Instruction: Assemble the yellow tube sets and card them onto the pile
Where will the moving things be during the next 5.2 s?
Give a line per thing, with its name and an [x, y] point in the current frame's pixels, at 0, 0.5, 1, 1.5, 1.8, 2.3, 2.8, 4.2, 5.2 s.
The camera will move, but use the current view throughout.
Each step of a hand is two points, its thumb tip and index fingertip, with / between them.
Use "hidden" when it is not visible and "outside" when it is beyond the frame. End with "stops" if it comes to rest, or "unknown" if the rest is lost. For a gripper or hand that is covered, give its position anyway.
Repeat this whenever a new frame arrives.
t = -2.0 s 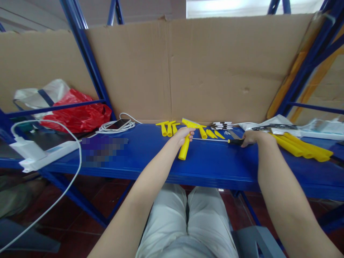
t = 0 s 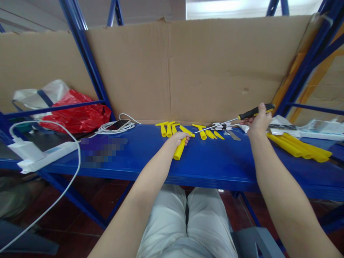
black and yellow screwdriver: [237, 118] [236, 118] [237, 118] [236, 118] [236, 118] [235, 118] [236, 119] [227, 120] [223, 118]
right hand: [260, 106]/[257, 107] [258, 107]/[256, 107] [259, 106]/[257, 107] [261, 106]/[258, 109] [261, 106]/[259, 109] [259, 106]/[257, 109] [259, 108]/[257, 110] [247, 106]/[251, 109] [252, 107]/[245, 108]

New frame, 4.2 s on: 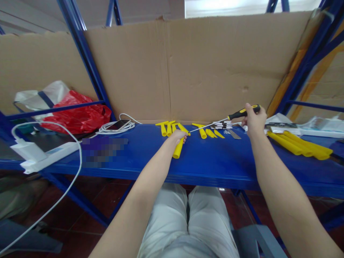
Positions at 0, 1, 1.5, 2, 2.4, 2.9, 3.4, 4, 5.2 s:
right hand: [246, 104]/[251, 108] [252, 105]/[245, 107] [249, 106]/[251, 109] [251, 105]/[248, 109] [247, 106]/[248, 110] [248, 103]/[250, 109] [246, 105]/[250, 110] [250, 102]/[250, 113] [254, 103]/[250, 109]

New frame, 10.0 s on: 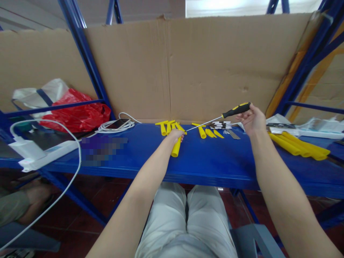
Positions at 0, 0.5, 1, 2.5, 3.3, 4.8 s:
black and yellow screwdriver: [221, 116] [221, 116] [221, 115] [221, 116] [226, 116] [201, 139]
right hand: [250, 106]/[249, 107] [248, 103]/[250, 109] [250, 102]/[250, 108] [247, 102]/[247, 109] [255, 104]/[254, 110] [215, 134]/[221, 139]

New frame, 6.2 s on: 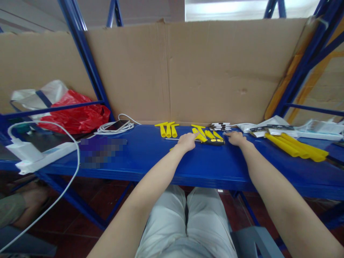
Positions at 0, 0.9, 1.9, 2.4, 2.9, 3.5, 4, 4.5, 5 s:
left hand: [193, 141]/[198, 134] [195, 141]/[201, 134] [196, 138]/[201, 131] [196, 138]/[202, 130] [196, 137]/[200, 129] [196, 139]/[204, 129] [195, 137]/[199, 124] [197, 135]/[193, 124] [199, 136]/[194, 125]
right hand: [228, 137]/[223, 134] [227, 137]/[226, 137] [206, 134]/[205, 135] [205, 134]/[205, 133] [206, 134]/[204, 128] [206, 128]/[205, 125] [215, 126]/[212, 124] [231, 138]/[227, 134] [230, 137]/[226, 133]

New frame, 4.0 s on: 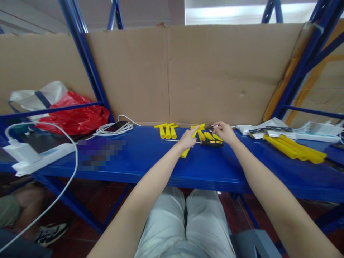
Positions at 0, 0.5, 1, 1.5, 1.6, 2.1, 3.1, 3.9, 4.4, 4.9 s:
left hand: [195, 138]/[199, 126] [196, 137]/[193, 125] [198, 138]/[194, 126] [198, 138]/[194, 126] [198, 138]/[194, 126] [197, 138]/[194, 126] [203, 139]/[204, 127] [203, 140]/[203, 128] [204, 139]/[204, 126] [197, 136]/[194, 124]
right hand: [214, 127]/[211, 126] [230, 139]/[227, 136] [229, 138]/[225, 134] [229, 138]/[225, 137] [229, 137]/[225, 138] [228, 137]/[225, 136] [207, 127]/[207, 130] [204, 128]/[207, 126] [204, 126]/[203, 128] [210, 138]/[212, 139]

